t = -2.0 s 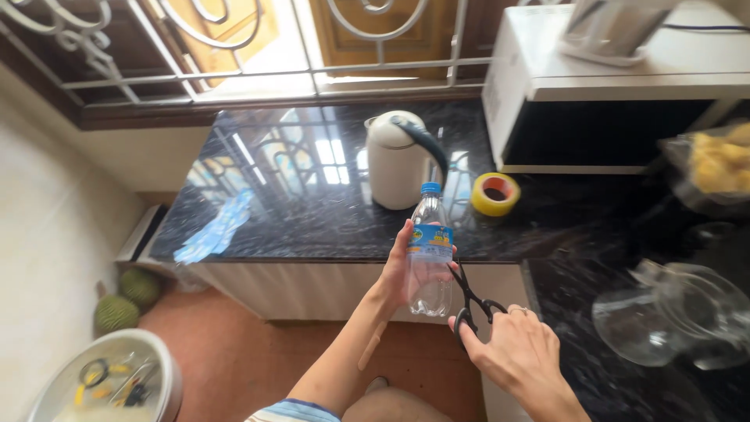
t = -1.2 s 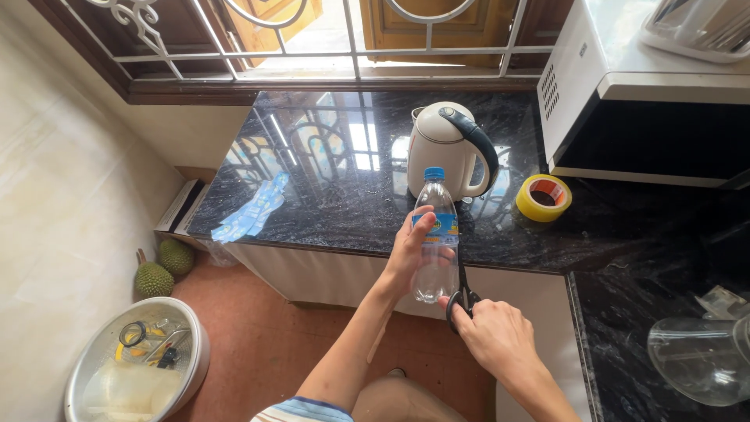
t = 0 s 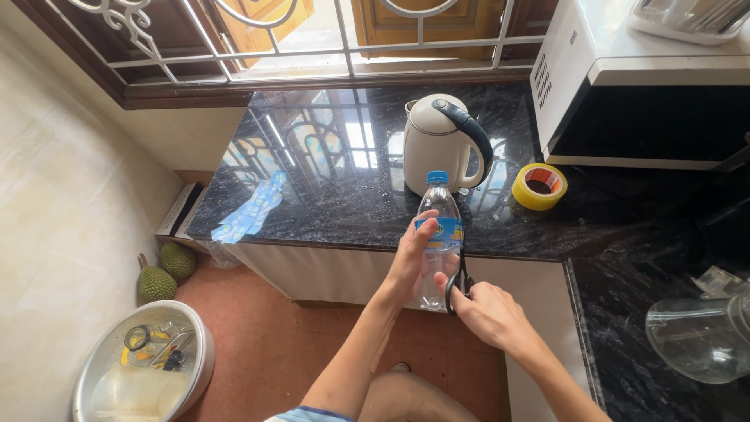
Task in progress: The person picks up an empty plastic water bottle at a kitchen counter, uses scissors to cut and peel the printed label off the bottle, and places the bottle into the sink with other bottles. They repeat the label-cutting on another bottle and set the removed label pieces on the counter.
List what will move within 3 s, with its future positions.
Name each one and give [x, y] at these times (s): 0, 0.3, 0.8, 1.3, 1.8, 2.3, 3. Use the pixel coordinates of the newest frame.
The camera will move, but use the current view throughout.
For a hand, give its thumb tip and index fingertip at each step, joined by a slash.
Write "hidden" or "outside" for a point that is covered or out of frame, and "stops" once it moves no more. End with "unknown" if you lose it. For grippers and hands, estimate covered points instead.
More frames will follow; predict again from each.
black scissors: [461, 279] [463, 279] [473, 278] [562, 234] [461, 277] [465, 250] [548, 259]
clear plastic bottle with blue cap: [438, 243] [442, 247] [450, 261] [427, 259] [417, 247] [418, 239] [505, 251]
blue printed bottle label: [439, 233] [444, 238] [455, 250] [433, 249] [421, 244] [398, 254] [272, 214]
left hand: [432, 222]/[440, 213] [437, 225]/[444, 217] [434, 233]/[453, 232] [407, 228]/[447, 245] [387, 235]/[413, 229] [375, 252]/[381, 237] [264, 213]/[257, 210]
right hand: [439, 280]/[473, 322] [441, 280]/[477, 323] [452, 275]/[485, 315] [546, 236]/[533, 281] [420, 279]/[445, 244] [427, 265]/[442, 229] [516, 268]/[528, 254]

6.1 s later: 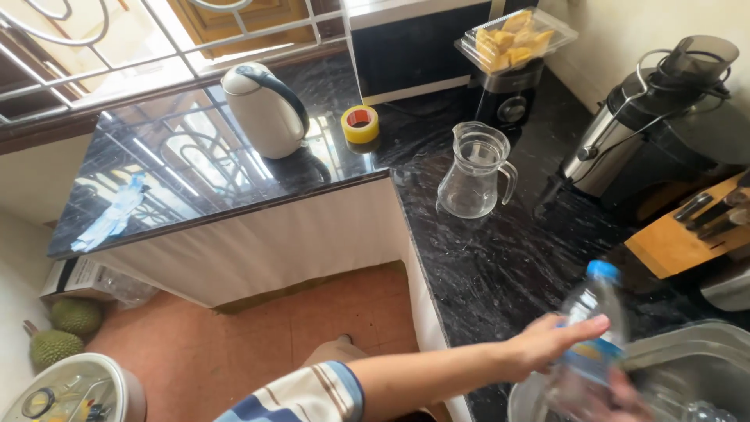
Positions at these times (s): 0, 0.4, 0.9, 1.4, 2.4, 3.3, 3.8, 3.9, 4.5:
black scissors: hidden [503, 321] [326, 223] [245, 193] [256, 194] [254, 193] [265, 191] [273, 181] [267, 189]
clear plastic bottle with blue cap: [588, 346] [436, 254] [282, 181] [209, 158] [236, 170] [222, 170] [242, 177] [241, 175] [254, 170]
blue printed bottle label: [591, 358] [441, 265] [285, 186] [211, 163] [242, 177] [227, 175] [248, 184] [248, 181] [263, 181]
left hand: [595, 319]/[591, 339] [431, 233]/[443, 241] [266, 165]/[287, 165] [205, 145]/[213, 143] [230, 159]/[243, 157] [206, 159]/[227, 158] [230, 168]/[247, 166] [227, 168]/[245, 165] [251, 174]/[248, 174]
right hand: [612, 385]/[596, 377] [493, 315]/[508, 335] [309, 245]/[357, 257] [227, 210]/[276, 221] [233, 200]/[278, 220] [230, 213]/[285, 217] [246, 197]/[287, 220] [246, 193]/[284, 213] [265, 207]/[276, 161]

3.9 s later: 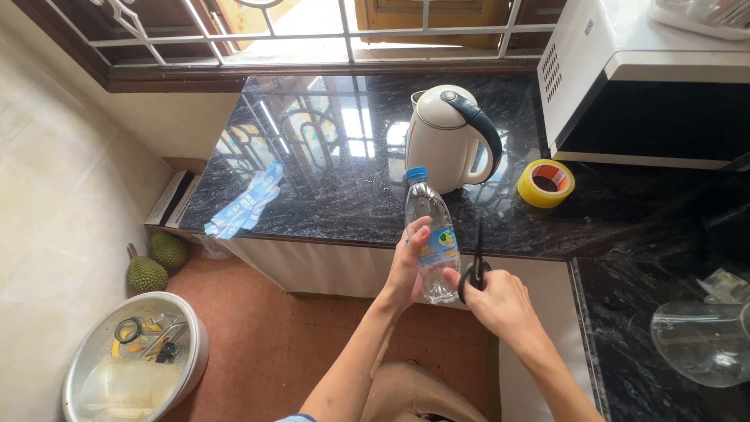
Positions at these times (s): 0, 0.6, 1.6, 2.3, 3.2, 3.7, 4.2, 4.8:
black scissors: [477, 265] [459, 266] hidden hidden [658, 345] outside outside outside
clear plastic bottle with blue cap: [431, 237] [448, 235] [604, 311] [628, 330] [600, 288] outside outside hidden
blue printed bottle label: [437, 247] [451, 249] [237, 187] [260, 207] [260, 232] stops
left hand: [427, 233]/[430, 218] [453, 247]/[426, 226] [224, 215]/[219, 217] [265, 222]/[266, 204] [287, 173]/[267, 163] [679, 405]/[655, 356] outside outside
right hand: [445, 273]/[475, 306] [452, 288]/[481, 235] [639, 337]/[595, 309] [664, 356]/[625, 329] [644, 319]/[605, 287] outside outside outside

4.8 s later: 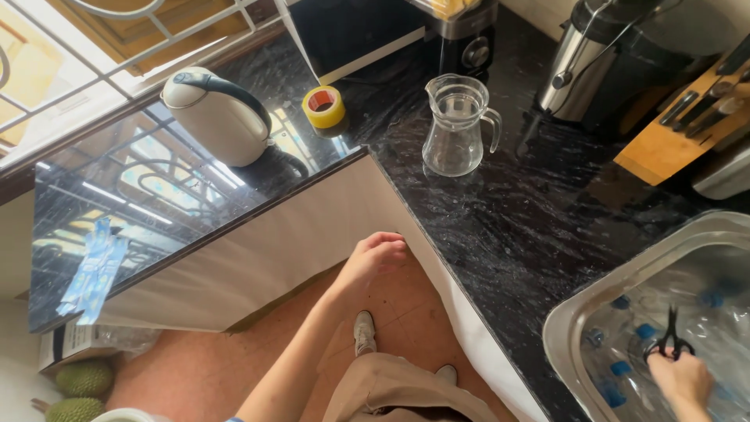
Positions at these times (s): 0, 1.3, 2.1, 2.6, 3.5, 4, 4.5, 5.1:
black scissors: [670, 336] [693, 288] [426, 251] [329, 230] [281, 214] [290, 214] [300, 207] [304, 197]
clear plastic bottle with blue cap: hidden [664, 311] [375, 228] [304, 214] [275, 207] [283, 206] [292, 207] [302, 201]
blue printed bottle label: hidden [654, 318] [370, 227] [287, 204] [253, 196] [262, 196] [274, 196] [272, 196]
left hand: [397, 242]/[404, 241] [649, 358]/[620, 273] [361, 192]/[333, 189] [265, 176]/[262, 182] [229, 168]/[237, 173] [240, 167]/[230, 174] [248, 170]/[243, 177] [260, 191]/[250, 192]
right hand: [653, 348]/[664, 352] [654, 285]/[717, 309] [412, 263]/[435, 269] [313, 253]/[364, 255] [266, 235]/[316, 236] [267, 228]/[318, 240] [279, 216]/[319, 236] [274, 209]/[283, 185]

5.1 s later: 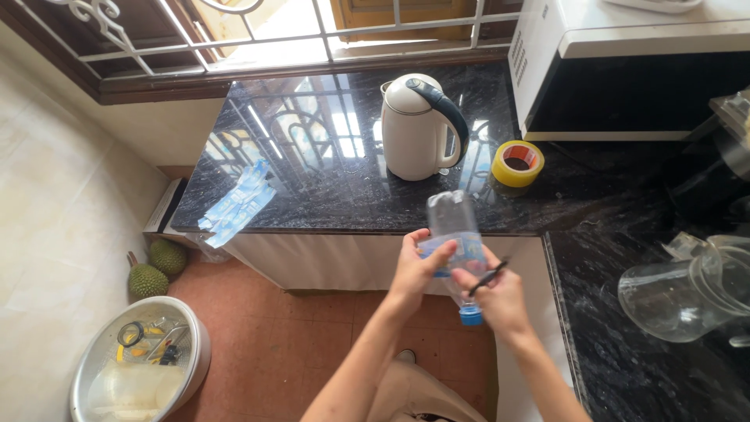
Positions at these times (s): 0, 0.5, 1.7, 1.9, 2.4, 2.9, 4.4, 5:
black scissors: [490, 275] [487, 228] outside outside outside outside [551, 340] [446, 260]
clear plastic bottle with blue cap: [458, 254] [450, 232] outside outside outside hidden hidden hidden
clear plastic bottle with blue cap: hidden hidden hidden hidden hidden hidden [474, 290] [415, 224]
blue printed bottle label: [454, 252] [296, 196] hidden hidden hidden hidden hidden hidden
blue printed bottle label: hidden hidden hidden hidden hidden hidden [479, 303] [414, 225]
left hand: [448, 243]/[427, 229] [276, 215]/[277, 211] [498, 240]/[505, 217] [612, 335]/[635, 317] [565, 378]/[588, 367] outside [448, 252]/[482, 256] [394, 189]/[419, 194]
right hand: [456, 272]/[468, 245] [463, 230]/[448, 227] outside outside outside outside [524, 335]/[554, 349] [422, 277]/[469, 294]

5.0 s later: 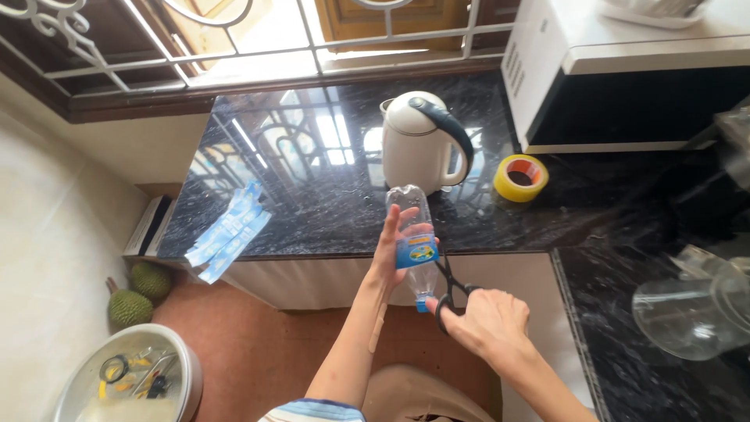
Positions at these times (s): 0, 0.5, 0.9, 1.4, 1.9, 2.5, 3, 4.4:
black scissors: [451, 286] [425, 266] [421, 257] [427, 244] [448, 245] [502, 244] [579, 295] outside
clear plastic bottle with blue cap: [415, 245] [404, 232] [412, 238] [408, 224] [404, 227] [461, 246] [521, 282] outside
blue printed bottle label: [416, 250] [407, 239] [415, 245] [415, 234] [362, 239] [244, 228] stops
left hand: [391, 210]/[416, 211] [384, 204]/[397, 201] [390, 207]/[404, 207] [395, 217]/[396, 210] [324, 241]/[322, 234] [228, 234]/[209, 235] [310, 189]/[281, 161] outside
right hand: [427, 307]/[477, 321] [405, 273]/[446, 289] [407, 269]/[444, 280] [406, 257]/[426, 238] [427, 234]/[420, 237] [478, 247]/[467, 252] [547, 298]/[541, 295] outside

